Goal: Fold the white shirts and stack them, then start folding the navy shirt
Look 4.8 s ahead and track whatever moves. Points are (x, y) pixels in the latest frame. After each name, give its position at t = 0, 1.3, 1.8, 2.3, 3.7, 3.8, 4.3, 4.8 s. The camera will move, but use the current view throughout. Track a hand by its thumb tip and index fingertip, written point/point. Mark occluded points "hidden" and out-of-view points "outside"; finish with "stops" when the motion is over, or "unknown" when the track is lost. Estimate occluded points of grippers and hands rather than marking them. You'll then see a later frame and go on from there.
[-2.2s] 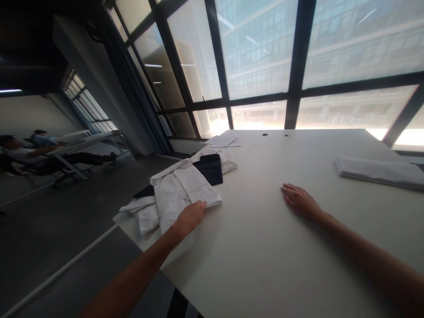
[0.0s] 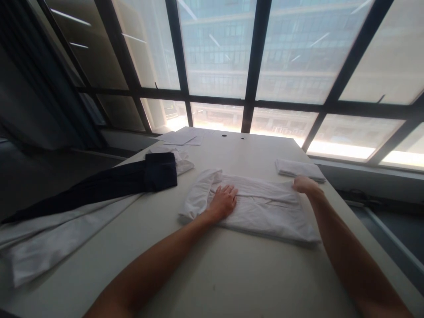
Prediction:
left hand: (236, 198)/(238, 192) (235, 201)/(237, 192) (224, 192)/(231, 190) (181, 164)/(183, 162) (213, 184)/(215, 179) unknown
right hand: (292, 182)/(293, 186) (261, 196)/(261, 186) stops

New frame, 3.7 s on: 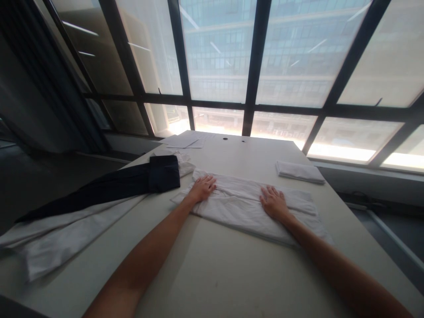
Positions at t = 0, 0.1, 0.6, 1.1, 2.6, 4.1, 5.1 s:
white shirt: (247, 203) (247, 203) (247, 203) (247, 203) (246, 217) (251, 225) (245, 227)
right hand: (262, 196)/(262, 188) (262, 196)/(263, 188) (262, 196)/(263, 188) (262, 197)/(263, 189) (272, 208)/(267, 205) (303, 189)/(306, 194) (282, 197)/(279, 190)

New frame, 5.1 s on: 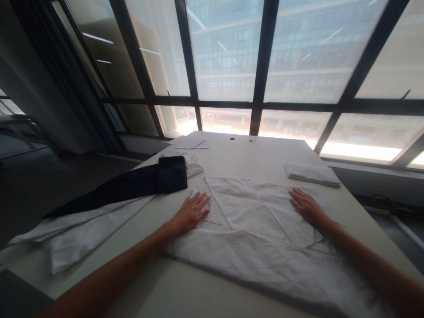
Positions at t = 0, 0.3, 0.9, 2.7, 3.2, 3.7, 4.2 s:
white shirt: (252, 230) (254, 231) (261, 215) (264, 245) (262, 232) (263, 232) (266, 237)
left hand: (207, 210)/(209, 197) (207, 213)/(211, 201) (216, 199)/(219, 190) (191, 263)/(194, 260) (216, 213)/(222, 203) (217, 229)/(228, 215) (229, 294)/(251, 281)
right hand: (292, 200)/(288, 192) (307, 211)/(305, 202) (318, 208)/(318, 200) unknown

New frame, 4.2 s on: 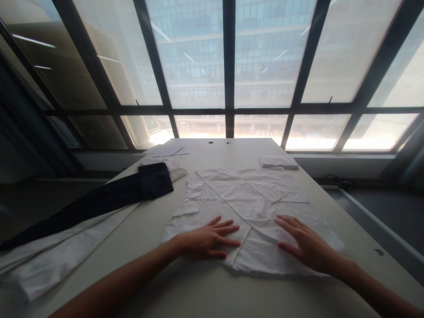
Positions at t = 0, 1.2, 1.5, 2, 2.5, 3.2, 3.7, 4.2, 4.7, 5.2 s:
white shirt: (248, 212) (248, 214) (249, 213) (240, 208) (235, 202) (236, 204) (236, 210) (238, 215) (241, 215) (240, 210)
left hand: (225, 261)/(241, 246) (228, 240)/(238, 229) (223, 224)/(232, 217) (217, 169)/(213, 164) (214, 149)/(213, 143) (221, 167)/(225, 164) (218, 188)/(217, 181) (223, 174)/(223, 170) (229, 162)/(228, 160) (221, 156)/(221, 154)
right hand: (281, 241)/(274, 220) (248, 171)/(247, 169) (248, 183)/(247, 178) (245, 186)/(243, 182) (245, 187)/(243, 182) (246, 187)/(244, 182) (247, 192)/(244, 185) (250, 199)/(247, 190) (250, 199)/(246, 190) (244, 193)/(241, 184)

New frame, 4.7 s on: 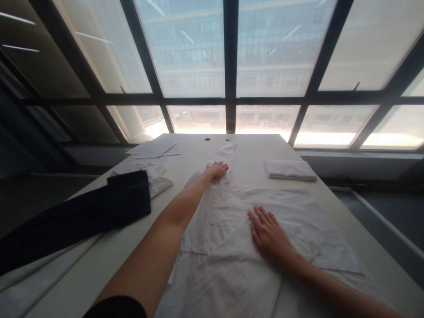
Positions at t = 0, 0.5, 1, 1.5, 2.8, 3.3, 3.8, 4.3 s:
white shirt: (242, 243) (240, 237) (232, 240) (235, 243) (229, 246) (228, 245) stops
left hand: (228, 168)/(228, 164) (218, 160)/(219, 156) (199, 207)/(201, 195) (182, 241)/(188, 216) (173, 231)/(170, 214) (157, 223)/(159, 211) (186, 244)/(191, 225) (185, 243)/(191, 224)
right hand: (255, 228)/(249, 212) (247, 217)/(243, 203) (246, 218)/(241, 204) (246, 218)/(241, 203) (247, 217)/(243, 203) (248, 215)/(246, 201) (248, 214)/(247, 201) (261, 199)/(262, 192)

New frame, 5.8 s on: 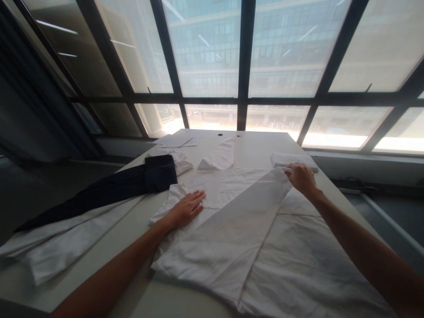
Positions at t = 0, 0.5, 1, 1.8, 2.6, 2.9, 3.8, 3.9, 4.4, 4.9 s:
white shirt: (240, 216) (239, 214) (241, 215) (246, 220) (248, 222) (247, 221) (242, 219) stops
left hand: (203, 206)/(207, 196) (205, 210)/(210, 198) (210, 216)/(217, 204) (236, 253)/(251, 233) (245, 307)/(265, 253) (245, 300)/(264, 249) outside/(269, 307) outside/(270, 313) (248, 316)/(271, 317) (250, 264)/(262, 242)
right hand: (287, 172)/(285, 168) (263, 188)/(264, 180) (272, 187)/(273, 180) (267, 263)/(272, 234) (278, 251)/(283, 228) (256, 235)/(261, 215) (302, 221)/(304, 209) (308, 219)/(312, 209) (314, 217)/(319, 208) (255, 248)/(256, 225)

